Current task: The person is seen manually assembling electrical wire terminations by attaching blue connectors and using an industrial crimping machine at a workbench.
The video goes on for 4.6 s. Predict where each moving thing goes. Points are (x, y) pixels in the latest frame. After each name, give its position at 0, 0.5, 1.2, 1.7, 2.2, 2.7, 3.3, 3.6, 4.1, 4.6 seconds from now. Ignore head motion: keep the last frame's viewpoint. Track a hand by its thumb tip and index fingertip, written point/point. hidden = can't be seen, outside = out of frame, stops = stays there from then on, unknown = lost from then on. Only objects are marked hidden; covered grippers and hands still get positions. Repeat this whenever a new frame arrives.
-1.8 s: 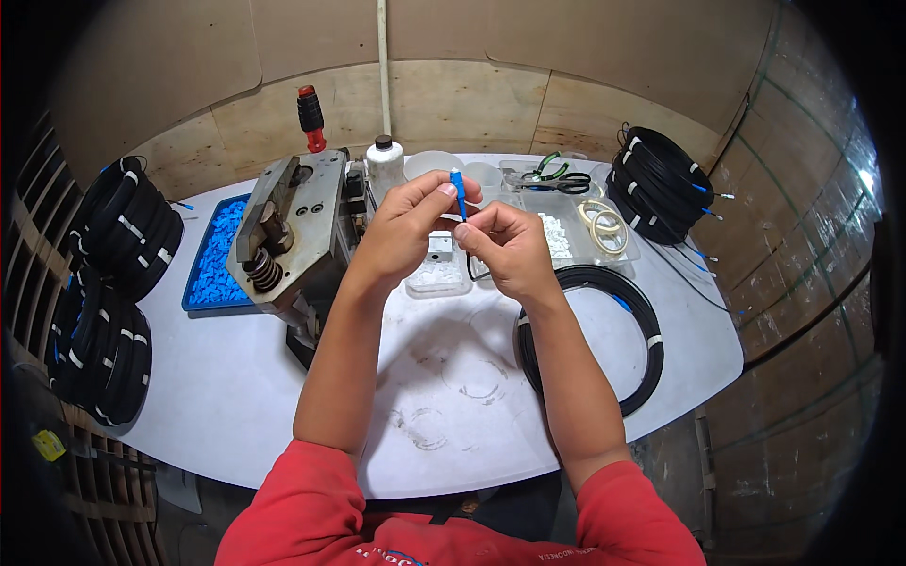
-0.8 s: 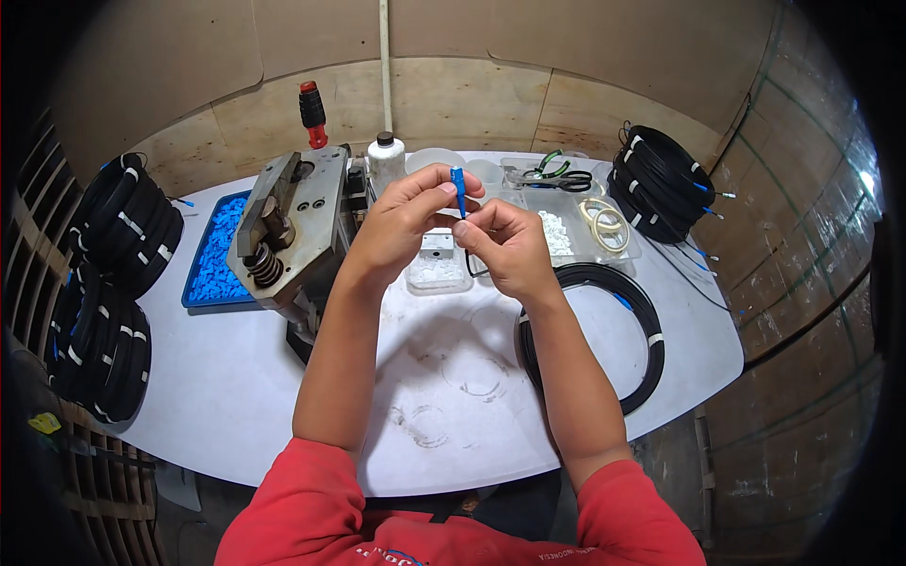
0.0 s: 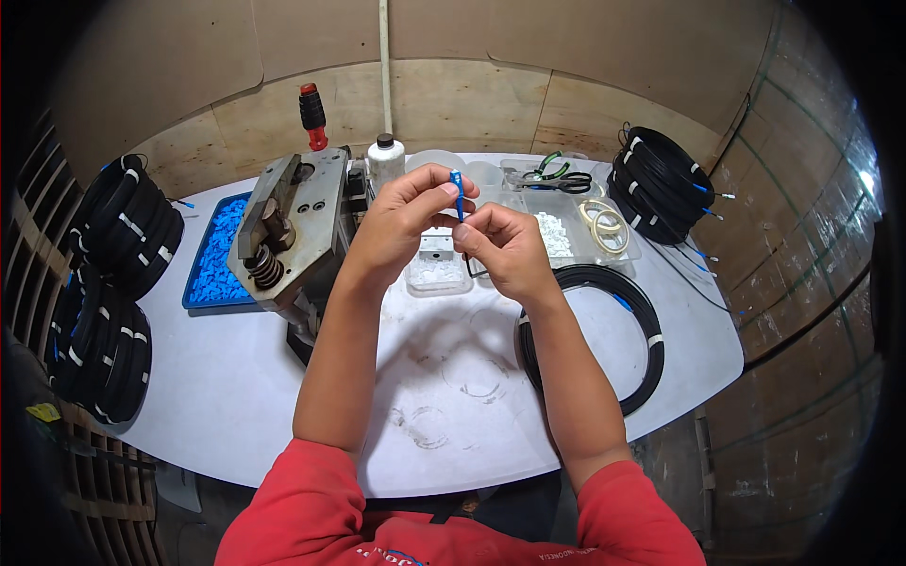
black cable end with blue connector: (459, 195) (458, 192) (457, 192) (457, 192) (449, 186) (454, 187) (455, 187) (454, 186) (468, 179) (477, 189)
left hand: (454, 189)/(468, 189) (451, 190)/(468, 184) (448, 186)/(465, 184) (448, 184)/(465, 181) (443, 179)/(458, 178) (449, 182)/(462, 181) (450, 182)/(460, 184) (449, 179)/(462, 180) (444, 180)/(446, 170) (195, 201)/(201, 196)
right hand: (457, 232)/(458, 237) (461, 223)/(454, 233) (461, 222)/(454, 236) (460, 223)/(453, 233) (453, 232)/(450, 233) (456, 228)/(455, 229) (460, 225)/(452, 229) (458, 227)/(456, 232) (468, 221)/(471, 226) (475, 229)/(477, 234)

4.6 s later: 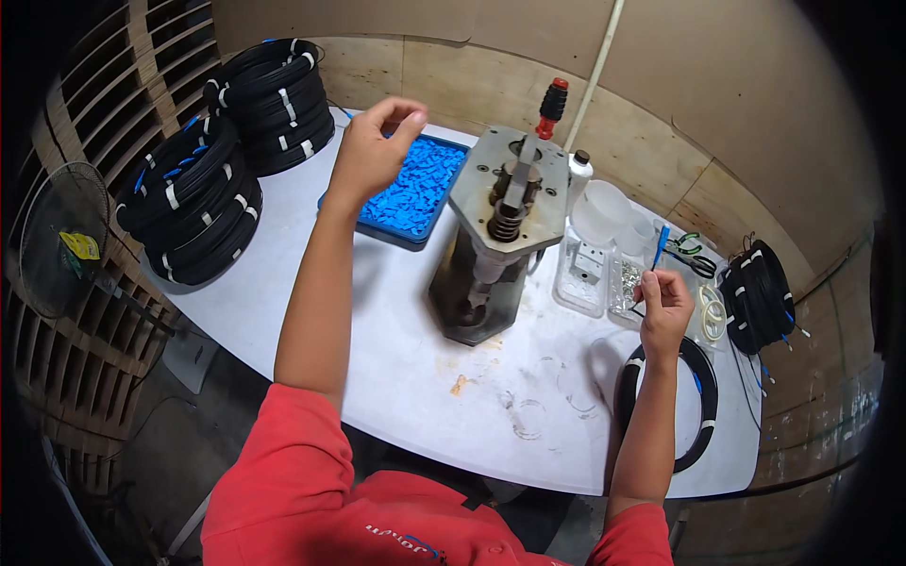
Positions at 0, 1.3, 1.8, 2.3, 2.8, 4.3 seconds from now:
black cable end with blue connector: (661, 245) (639, 278) (656, 274) (640, 272) (640, 271) (641, 282)
left hand: (425, 119)/(426, 118) (398, 182)/(398, 165) (581, 270)/(595, 263) (583, 291)/(588, 289) (578, 288)/(578, 285) (641, 250)/(645, 249)
right hand: (647, 275)/(645, 279) (623, 306)/(622, 308) (639, 300)/(636, 302) (626, 300)/(623, 302) (624, 300)/(621, 303) (634, 303)/(630, 309)

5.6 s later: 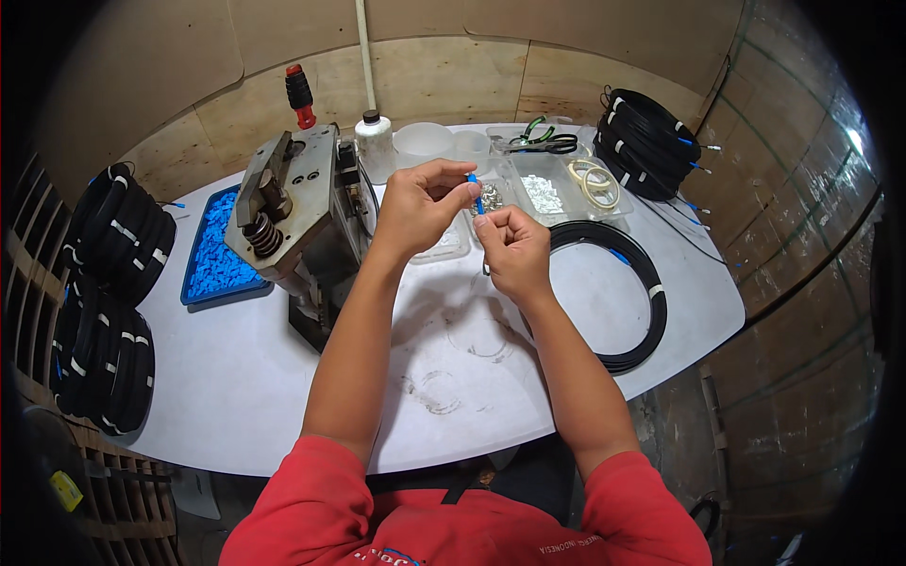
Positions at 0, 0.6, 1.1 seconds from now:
left hand: (476, 188)/(476, 170) (480, 186)/(473, 157) (478, 183)/(466, 152)

